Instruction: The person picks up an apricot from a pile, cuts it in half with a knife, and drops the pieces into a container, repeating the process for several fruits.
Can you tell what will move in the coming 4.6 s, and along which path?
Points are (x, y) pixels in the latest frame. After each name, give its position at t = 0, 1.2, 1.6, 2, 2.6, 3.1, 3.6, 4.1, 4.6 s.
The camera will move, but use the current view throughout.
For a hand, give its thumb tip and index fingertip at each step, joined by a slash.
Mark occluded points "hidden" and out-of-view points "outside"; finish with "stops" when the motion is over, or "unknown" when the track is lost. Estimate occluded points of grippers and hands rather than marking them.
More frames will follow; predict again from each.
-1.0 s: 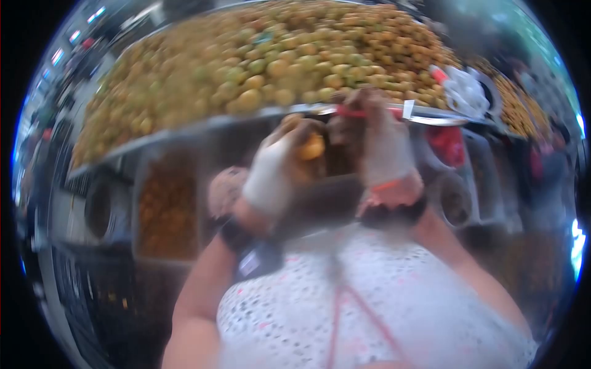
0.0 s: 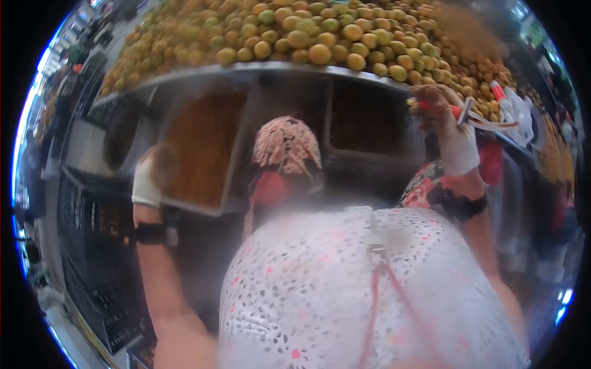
red-handled curved knife: (462, 113) (473, 111) (459, 105) (455, 108) (436, 113) (434, 108) (490, 125) (492, 129) (480, 126)
yellow-green apricot: hidden hidden (403, 53) (421, 99) (426, 111) (422, 105) hidden hidden hidden
left hand: (158, 152)/(166, 146) (413, 56)/(403, 48) (405, 51)/(408, 44) (428, 118)/(426, 82) (430, 133)/(435, 107) (423, 120)/(430, 98) (414, 62)/(422, 42) (444, 85)/(445, 75) (471, 134)/(466, 115)
right hand: (433, 91)/(419, 94) (461, 115)/(457, 118) (459, 122)/(454, 105) (461, 124)/(451, 124) (438, 125)/(432, 126) (439, 118)/(428, 121) (488, 132)/(479, 131) (488, 135)/(481, 133) (483, 138)/(471, 133)

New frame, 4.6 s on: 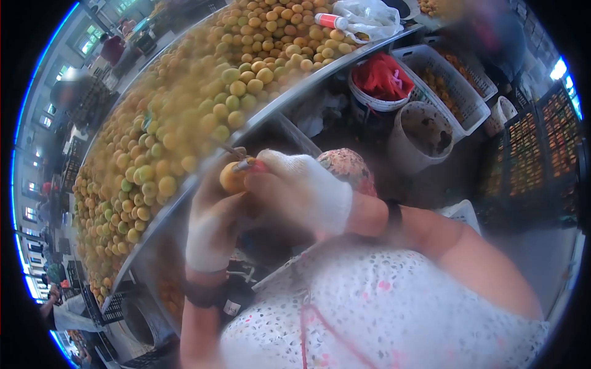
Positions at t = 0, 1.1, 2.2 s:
red-handled curved knife: (243, 163) (200, 193) (220, 205)
orange apricot: (235, 177) (188, 212) (165, 189)
left hand: (238, 189)/(241, 153) (202, 229)/(197, 188) (187, 216)/(184, 189)
right hand: (249, 178)/(248, 177) (224, 219)/(243, 237) (227, 226)/(224, 211)

